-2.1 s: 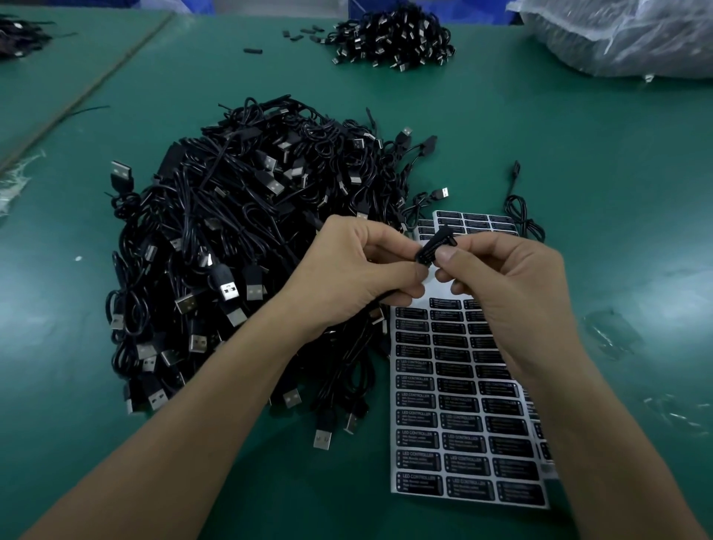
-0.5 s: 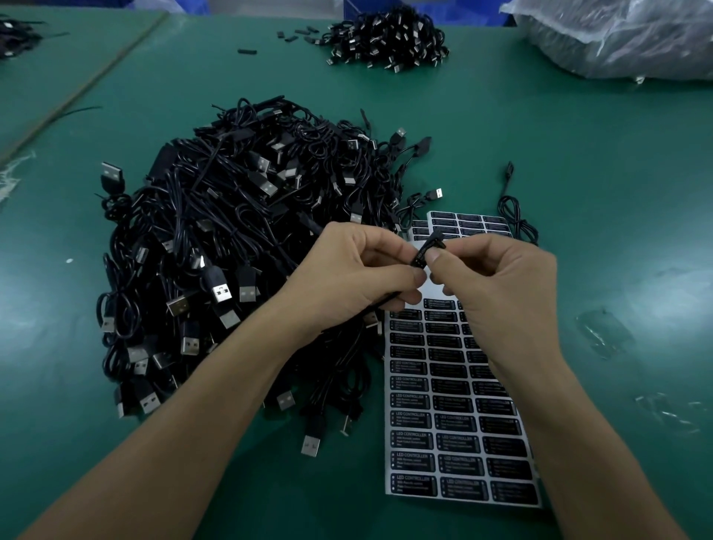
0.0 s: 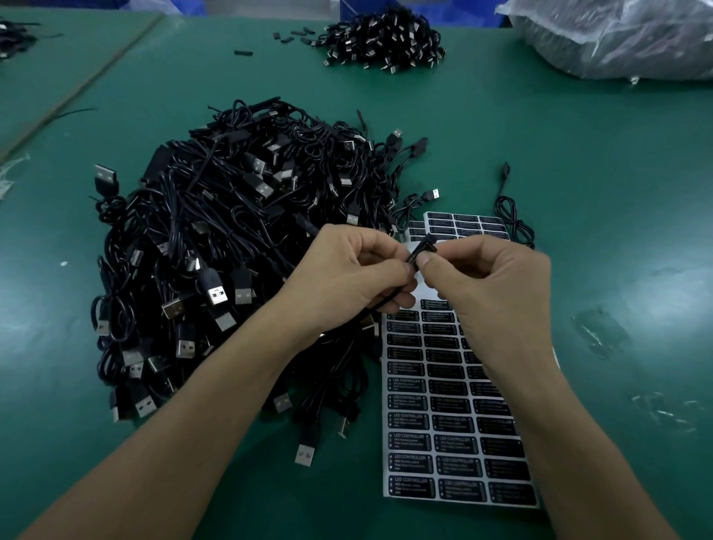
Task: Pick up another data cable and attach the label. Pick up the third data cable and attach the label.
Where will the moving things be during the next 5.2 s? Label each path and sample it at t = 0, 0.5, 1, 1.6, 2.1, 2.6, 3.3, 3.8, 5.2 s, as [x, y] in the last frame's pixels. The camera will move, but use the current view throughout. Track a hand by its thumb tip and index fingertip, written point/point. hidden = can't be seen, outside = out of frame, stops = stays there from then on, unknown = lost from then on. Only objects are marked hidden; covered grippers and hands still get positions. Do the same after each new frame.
black bundled USB cable: [354, 325] [356, 329] [353, 335] [360, 326] [450, 329] [539, 205] [547, 214] stops
black bundled USB cable: hidden hidden hidden hidden [372, 300] [372, 300] [373, 297] [368, 297] [364, 283]
small black label: [423, 247] [427, 247] [421, 259] [383, 204] [485, 157] [544, 130] [528, 174] stops
left hand: [408, 274]/[411, 280] [406, 272]/[409, 278] [424, 272]/[408, 281] [390, 209]/[387, 233] [280, 138]/[331, 187] [298, 167]/[328, 190] [376, 213]/[368, 224] [374, 297]/[382, 288] [412, 248]/[411, 276]
right hand: [417, 254]/[424, 256] [416, 253]/[462, 227] [425, 242]/[418, 262] [357, 298]/[360, 296] [409, 270]/[397, 255] [536, 188]/[528, 187] [389, 296]/[398, 265] [407, 287]/[425, 280] [476, 233]/[477, 229]

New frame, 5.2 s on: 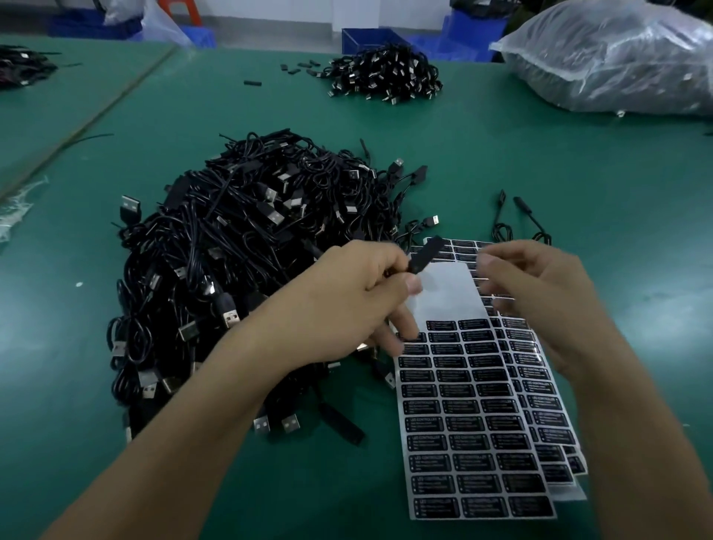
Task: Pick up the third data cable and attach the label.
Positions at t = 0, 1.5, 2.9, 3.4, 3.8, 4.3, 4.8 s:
black bundled USB cable: [373, 312] [381, 333] [381, 323] [381, 324] [377, 322] [368, 317] [359, 316]
small black label: [441, 325] [441, 325] [437, 342] [432, 340] [430, 329] [431, 318] [427, 304]
small black label: [474, 324] [474, 324] hidden hidden [457, 324] hidden hidden
partly used sheet of black labels: [462, 390] [467, 393] [454, 397] [443, 394] [434, 393] [445, 398] [450, 400]
full sheet of black labels: [509, 340] [511, 339] [509, 339] [508, 337] [511, 331] [512, 320] [512, 320]
left hand: [415, 276]/[414, 301] [416, 332]/[388, 304] [438, 343]/[398, 309] [425, 333]/[400, 308] [417, 327]/[394, 310] [420, 315]/[377, 296] [416, 312]/[368, 291]
right hand: [475, 260]/[475, 256] [464, 283]/[499, 255] [426, 324]/[433, 288] [421, 320]/[429, 286] [445, 290]/[446, 276] [454, 289]/[478, 254] [434, 282]/[437, 314]

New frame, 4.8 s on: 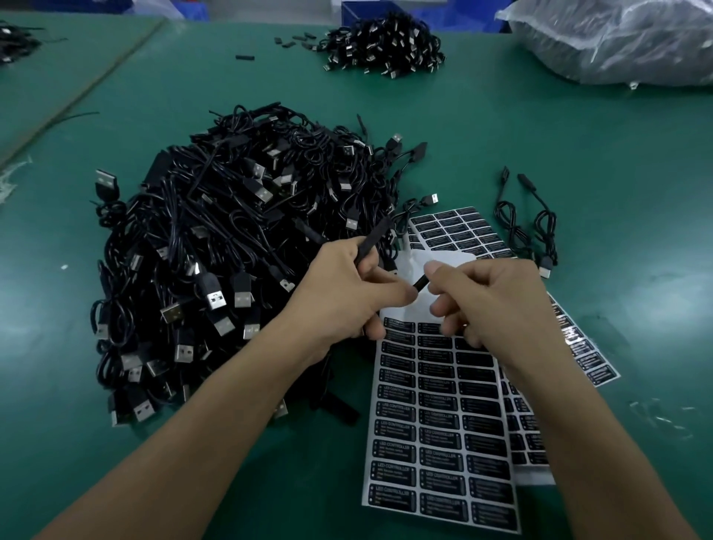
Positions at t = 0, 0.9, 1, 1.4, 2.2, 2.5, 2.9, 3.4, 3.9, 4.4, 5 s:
black bundled USB cable: [348, 295] [344, 301] [342, 301] [364, 316] [371, 324] [373, 326] [375, 326] [375, 326] [376, 328] [379, 329] [385, 338]
small black label: [421, 283] [427, 266] [428, 264] [436, 249] [426, 260] [424, 264] stops
left hand: [412, 293]/[361, 270] [368, 207]/[369, 270] [352, 216]/[360, 269] [402, 252]/[408, 275] [417, 285]/[430, 282] [417, 290]/[430, 285] [416, 290]/[430, 289] [418, 293]/[431, 289] [419, 294]/[432, 290] [424, 290]/[429, 288] [413, 284]/[423, 293]
right hand: [431, 261]/[433, 294] [424, 276]/[427, 279] [425, 270]/[429, 274] [432, 259]/[437, 262] [425, 263]/[424, 268] [424, 267]/[422, 278] [423, 268]/[424, 277] [424, 267]/[424, 277] [424, 267]/[425, 279] [425, 268]/[426, 283] [417, 270]/[429, 288]

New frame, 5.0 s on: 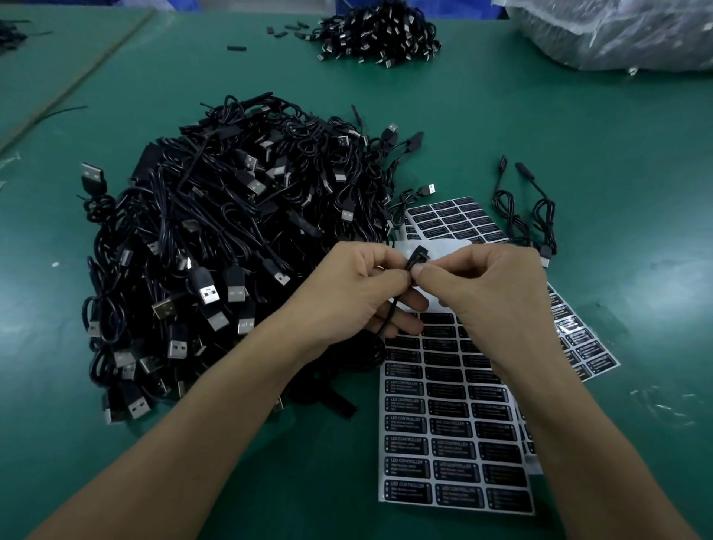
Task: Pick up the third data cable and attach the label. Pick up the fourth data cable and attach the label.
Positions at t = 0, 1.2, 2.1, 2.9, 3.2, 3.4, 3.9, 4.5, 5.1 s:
black bundled USB cable: [381, 330] [371, 312] [512, 202] [523, 209] stops
small black label: [417, 258] hidden [472, 140] [497, 161] stops
small black label: hidden hidden [471, 306] [471, 306] [470, 297] [467, 294] [460, 298] [452, 303] [447, 303]
full sheet of black labels: [510, 289] [510, 289] [510, 289] [510, 289] [510, 289] [510, 289] [507, 297] [501, 299] [496, 299]
left hand: [410, 275]/[420, 284] [393, 227]/[370, 265] [290, 158]/[315, 176] [421, 246]/[408, 251] [456, 342]/[441, 292] [450, 336]/[432, 280] [471, 301]/[447, 286] [461, 302]/[438, 299] [456, 303]/[432, 302]
right hand: [414, 261]/[426, 279] [386, 250]/[373, 311] [515, 189]/[515, 178] [471, 231]/[479, 248] [478, 226]/[481, 235] [463, 274]/[472, 294] [454, 290]/[457, 309] [450, 299]/[451, 308] [449, 302]/[440, 307]

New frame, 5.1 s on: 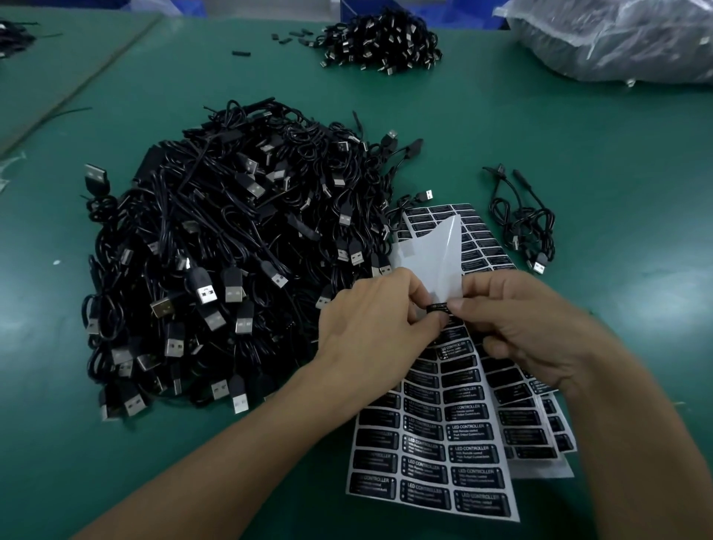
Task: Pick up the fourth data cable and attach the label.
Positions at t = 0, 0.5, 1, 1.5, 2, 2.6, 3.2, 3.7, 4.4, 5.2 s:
black bundled USB cable: hidden hidden hidden hidden hidden hidden [358, 163] [324, 150] [340, 198] [371, 284]
small black label: [441, 307] [452, 305] [431, 266] [432, 251] [446, 247] [447, 241] [431, 256] [431, 258] [432, 258] [473, 213]
left hand: [450, 308]/[426, 306] [451, 302]/[434, 313] [425, 274]/[416, 282] [418, 259]/[418, 273] [346, 215]/[348, 210] [369, 249]/[343, 223] [362, 195]/[340, 182] [281, 124]/[322, 124] [347, 201]/[319, 196] [385, 218]/[383, 240]
right hand: [443, 306]/[434, 310] [453, 272]/[460, 279] [474, 246]/[483, 262] [430, 268]/[424, 270] [440, 254]/[445, 264] [440, 257]/[443, 254] [425, 267]/[426, 270] [427, 268]/[427, 273] [427, 269]/[429, 272] [470, 223]/[473, 227]

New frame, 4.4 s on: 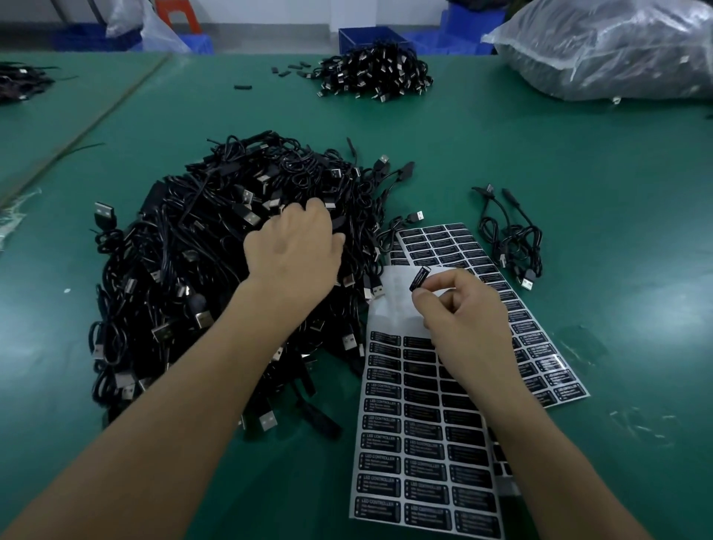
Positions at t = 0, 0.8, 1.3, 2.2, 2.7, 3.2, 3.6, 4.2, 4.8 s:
black bundled USB cable: [332, 223] [359, 306] [356, 324] [355, 352] [357, 357] [358, 360] stops
small black label: [419, 278] [446, 240] [422, 252] [403, 272] stops
left hand: [338, 226]/[312, 222] [371, 243]/[369, 264] [377, 273]/[376, 290] [386, 285]/[397, 296] [385, 288]/[385, 296] [389, 294]/[385, 298] stops
right hand: [416, 289]/[417, 292] [447, 248]/[449, 252] [427, 266]/[418, 264] [401, 279]/[393, 282] [399, 283]/[392, 287] stops

